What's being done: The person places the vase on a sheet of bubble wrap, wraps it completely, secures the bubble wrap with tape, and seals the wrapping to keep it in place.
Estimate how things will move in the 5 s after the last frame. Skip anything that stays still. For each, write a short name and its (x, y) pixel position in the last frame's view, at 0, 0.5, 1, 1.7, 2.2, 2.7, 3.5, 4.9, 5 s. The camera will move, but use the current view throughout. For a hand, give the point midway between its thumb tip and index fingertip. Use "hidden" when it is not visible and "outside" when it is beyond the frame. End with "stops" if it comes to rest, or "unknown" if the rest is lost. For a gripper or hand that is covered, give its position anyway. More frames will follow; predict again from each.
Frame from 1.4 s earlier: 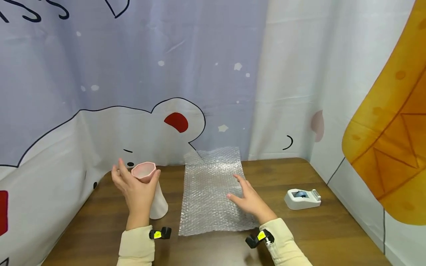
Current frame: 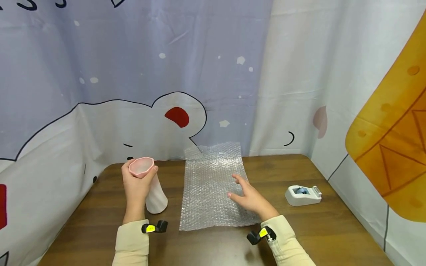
pink and white vase: (150, 185) (162, 179) (197, 186) (205, 187) (211, 184) (213, 185) (215, 204) stops
left hand: (146, 163) (152, 160) (185, 166) (196, 171) (194, 167) (196, 176) (213, 199) (217, 205) (216, 204)
right hand: (229, 183) (228, 184) (219, 190) (213, 199) (221, 194) (226, 192) (230, 205) (225, 206) (226, 208)

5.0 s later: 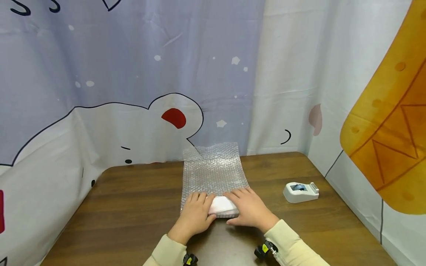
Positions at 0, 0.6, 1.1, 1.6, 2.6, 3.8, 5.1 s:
pink and white vase: (214, 205) (214, 205) (213, 207) (214, 211) (211, 216) stops
sheet of bubble wrap: (214, 185) (212, 184) (213, 187) (209, 191) (203, 197) (207, 201) (205, 204)
left hand: (215, 204) (214, 204) (219, 209) (217, 210) (211, 209) (209, 215) (207, 216)
right hand: (225, 207) (224, 205) (226, 207) (225, 209) (222, 215) (220, 212) (224, 216)

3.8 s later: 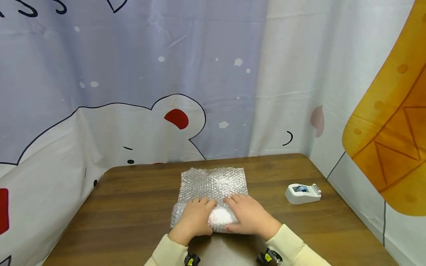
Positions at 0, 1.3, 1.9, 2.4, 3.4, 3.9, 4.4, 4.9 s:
sheet of bubble wrap: (214, 202) (212, 204) (208, 212) (209, 212) (210, 214) (211, 217) (213, 212) (212, 216)
left hand: (213, 215) (211, 217) (206, 225) (210, 217) (205, 217) (209, 215) (208, 211) (206, 217)

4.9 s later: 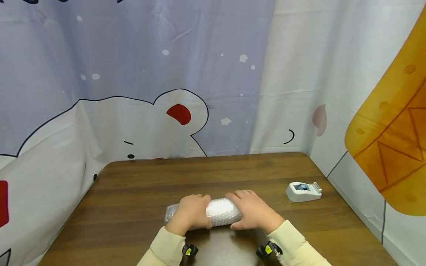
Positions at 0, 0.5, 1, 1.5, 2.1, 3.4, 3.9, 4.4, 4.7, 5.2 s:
pink and white vase: (214, 213) (213, 215) (213, 213) (213, 219) (212, 211) (221, 201) (230, 193) stops
sheet of bubble wrap: (214, 213) (213, 215) (213, 213) (212, 219) (212, 211) (221, 201) (230, 193) stops
left hand: (208, 214) (210, 213) (210, 211) (210, 218) (211, 210) (216, 192) (214, 183) stops
right hand: (228, 208) (229, 211) (228, 212) (227, 213) (227, 211) (238, 199) (248, 191) (312, 184) (314, 185) (314, 188)

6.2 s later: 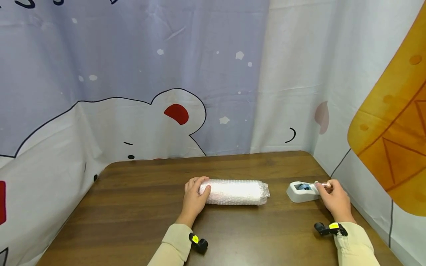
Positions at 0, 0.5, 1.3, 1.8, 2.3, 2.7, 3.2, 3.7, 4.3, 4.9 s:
strip of clear tape: (323, 184) (327, 183) (325, 185) (325, 186) (325, 186) (326, 186) (326, 186) (330, 185) (328, 182) (274, 189)
left hand: (210, 182) (210, 182) (210, 182) (210, 182) (210, 182) (210, 182) (209, 182) (210, 182) (213, 184) (221, 185)
right hand: (320, 186) (326, 182) (320, 184) (320, 185) (319, 184) (322, 186) (325, 186) (335, 183) (329, 185) (278, 193)

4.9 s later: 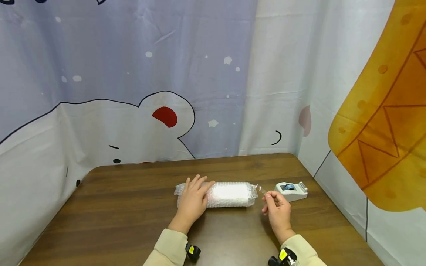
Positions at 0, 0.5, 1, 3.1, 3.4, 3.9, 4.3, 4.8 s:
strip of clear tape: (262, 190) (229, 198) (219, 197) (219, 197) hidden hidden hidden hidden
left hand: (210, 187) (216, 188) (218, 188) (219, 189) (219, 189) (218, 188) stops
right hand: (265, 194) (234, 200) (221, 203) (224, 198) (224, 191) (222, 195) (227, 191) (242, 186)

